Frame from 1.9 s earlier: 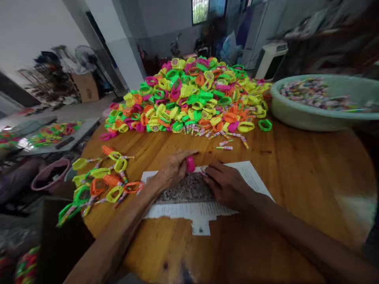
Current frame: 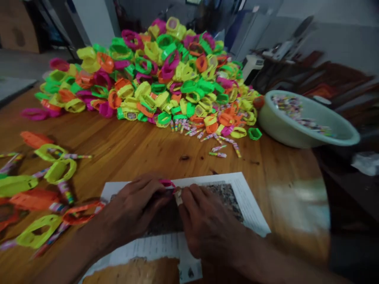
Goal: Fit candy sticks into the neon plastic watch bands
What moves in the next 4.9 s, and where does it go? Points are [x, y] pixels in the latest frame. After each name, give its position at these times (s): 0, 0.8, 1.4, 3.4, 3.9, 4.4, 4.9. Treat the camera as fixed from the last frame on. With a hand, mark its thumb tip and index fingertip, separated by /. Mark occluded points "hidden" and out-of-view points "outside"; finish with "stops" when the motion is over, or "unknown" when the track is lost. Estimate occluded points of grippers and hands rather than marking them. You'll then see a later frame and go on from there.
pink watch band: [167, 184] [166, 187] [166, 187] outside hidden hidden hidden
wrapped candy stick: [175, 189] [184, 198] [175, 190] hidden hidden hidden hidden
pink watch band: [34, 114] [34, 114] [34, 114] [34, 114] [63, 130] [99, 151] [160, 189]
wrapped candy stick: [218, 154] [218, 154] [218, 154] hidden hidden [209, 153] [175, 192]
left hand: [164, 198]/[171, 191] [168, 199]/[166, 197] [167, 198]/[165, 196] outside unknown
right hand: [188, 212]/[183, 213] [204, 205]/[207, 206] [193, 203]/[184, 204] unknown

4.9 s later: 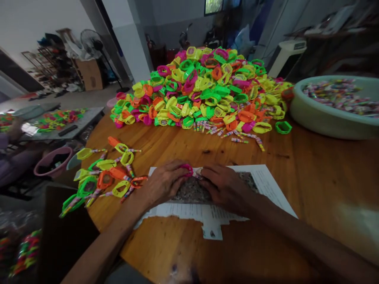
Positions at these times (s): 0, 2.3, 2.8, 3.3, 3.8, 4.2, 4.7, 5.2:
pink watch band: [186, 170] [95, 183] stops
wrapped candy stick: [198, 176] [117, 181] stops
yellow watch band: hidden hidden hidden [162, 141] [164, 141] [164, 143] [190, 168] [190, 167]
wrapped candy stick: hidden hidden hidden hidden hidden [234, 143] [206, 181] [200, 178]
orange watch band: hidden hidden hidden [152, 146] [155, 153] stops
left hand: [186, 178]/[193, 174] [112, 143]/[116, 143] [132, 118]/[127, 113] [158, 130]/[157, 130] [163, 137]/[162, 137] [168, 142]/[171, 137] [189, 171]/[192, 157] [191, 168]/[188, 161]

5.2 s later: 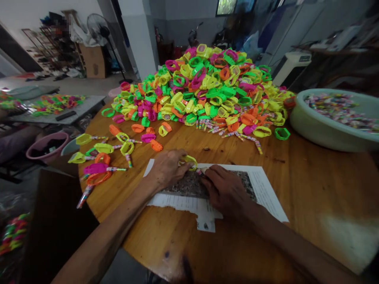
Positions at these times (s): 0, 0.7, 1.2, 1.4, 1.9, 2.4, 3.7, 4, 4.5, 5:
yellow watch band: [189, 163] [192, 163] [116, 160] [122, 158] stops
wrapped candy stick: [200, 173] [198, 169] [129, 171] [125, 171] [117, 169] [108, 168] [108, 168] [108, 168] hidden hidden
orange watch band: [156, 145] [156, 145] [156, 145] [156, 145] [160, 149] [183, 161] [182, 162] [182, 161] [114, 182] [114, 182]
wrapped candy stick: hidden hidden hidden [223, 129] [229, 134] [200, 174] [188, 168] [187, 169] hidden hidden
wrapped candy stick: [259, 147] [259, 147] [259, 147] [259, 147] [259, 147] [259, 147] [259, 147] [259, 147] [258, 144] [243, 153]
left hand: [191, 162]/[188, 156] [190, 162]/[187, 163] [109, 155]/[119, 152] [110, 147]/[117, 141] [161, 149]/[159, 151] [184, 161]/[185, 155] [182, 162]/[180, 167] [177, 159]/[181, 159] [117, 149]/[121, 145] [165, 129]/[169, 124]
right hand: [205, 179]/[203, 180] [206, 183]/[201, 184] [227, 139]/[230, 142] [227, 135]/[230, 140] [229, 139]/[230, 141] [207, 183]/[202, 183] [197, 181]/[193, 184] [195, 183]/[193, 183] [259, 150]/[262, 158] unknown

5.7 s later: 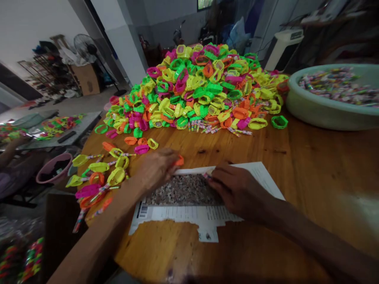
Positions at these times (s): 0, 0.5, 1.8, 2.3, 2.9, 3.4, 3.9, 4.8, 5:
orange watch band: [178, 161] [181, 171] [113, 197] [106, 200] [97, 204] stops
wrapped candy stick: [207, 177] [192, 178] [124, 187] [120, 191] [116, 196] stops
yellow watch band: [153, 144] [153, 144] [153, 144] [154, 144] [182, 176] [182, 176] [182, 175] [178, 172] [177, 172]
wrapped candy stick: [245, 133] [245, 133] [231, 131] [230, 134] [195, 181] [186, 179] [185, 179] hidden hidden
left hand: [178, 161]/[179, 160] [181, 179]/[187, 175] [116, 180]/[121, 175] [152, 142]/[155, 145] [178, 174]/[181, 177] stops
right hand: [213, 179]/[214, 184] [197, 184]/[197, 187] [234, 142]/[238, 143] [231, 142]/[235, 143] [202, 192]/[201, 191] [195, 190]/[193, 191] [196, 189]/[192, 191] [175, 206]/[185, 210] [179, 199]/[188, 207]

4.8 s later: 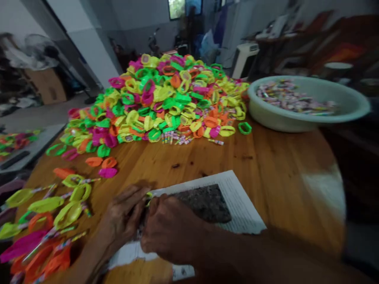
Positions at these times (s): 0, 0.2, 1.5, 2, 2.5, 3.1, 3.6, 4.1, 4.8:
yellow watch band: [151, 193] [150, 192] [67, 206] [64, 213] [60, 219] stops
wrapped candy stick: hidden hidden [90, 213] hidden hidden [83, 217] stops
pink watch band: [108, 172] [108, 172] [108, 172] [115, 166] [137, 179] [151, 193] [153, 193] [154, 193] [109, 195]
wrapped candy stick: [216, 142] [216, 142] [222, 140] [219, 142] [216, 145] [173, 203] [164, 201] [162, 197] [129, 196]
right hand: [147, 236]/[159, 240] [152, 227]/[163, 235] [221, 152]/[229, 146] unknown

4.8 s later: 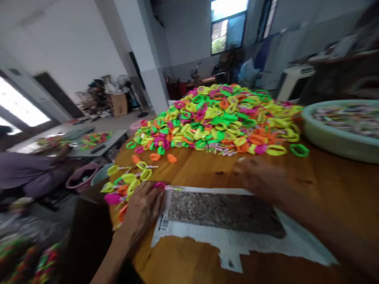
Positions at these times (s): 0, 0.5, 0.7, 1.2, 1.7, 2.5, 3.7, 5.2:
pink watch band: [159, 186] hidden hidden hidden [150, 186] [150, 186] [150, 186] hidden
wrapped candy stick: [174, 189] hidden hidden hidden [147, 176] [147, 176] [147, 176] hidden
orange watch band: [172, 158] [172, 158] [173, 156] [187, 173] [194, 190] [192, 189] [184, 189] [135, 198]
wrapped candy stick: hidden hidden hidden [219, 152] [218, 162] [205, 195] [199, 195] [149, 202]
left hand: [160, 195]/[165, 190] [157, 159]/[159, 153] [162, 158]/[166, 154] [181, 178]/[180, 175] [193, 195]/[191, 192] [193, 191]/[189, 180] [183, 196]/[188, 184] [152, 164]/[151, 165]
right hand: [223, 179]/[221, 179] [253, 155]/[253, 156] [245, 159]/[241, 154] [227, 160]/[225, 158] [222, 167]/[223, 166] [214, 205]/[212, 206] [204, 210]/[199, 209] [214, 161]/[216, 165]

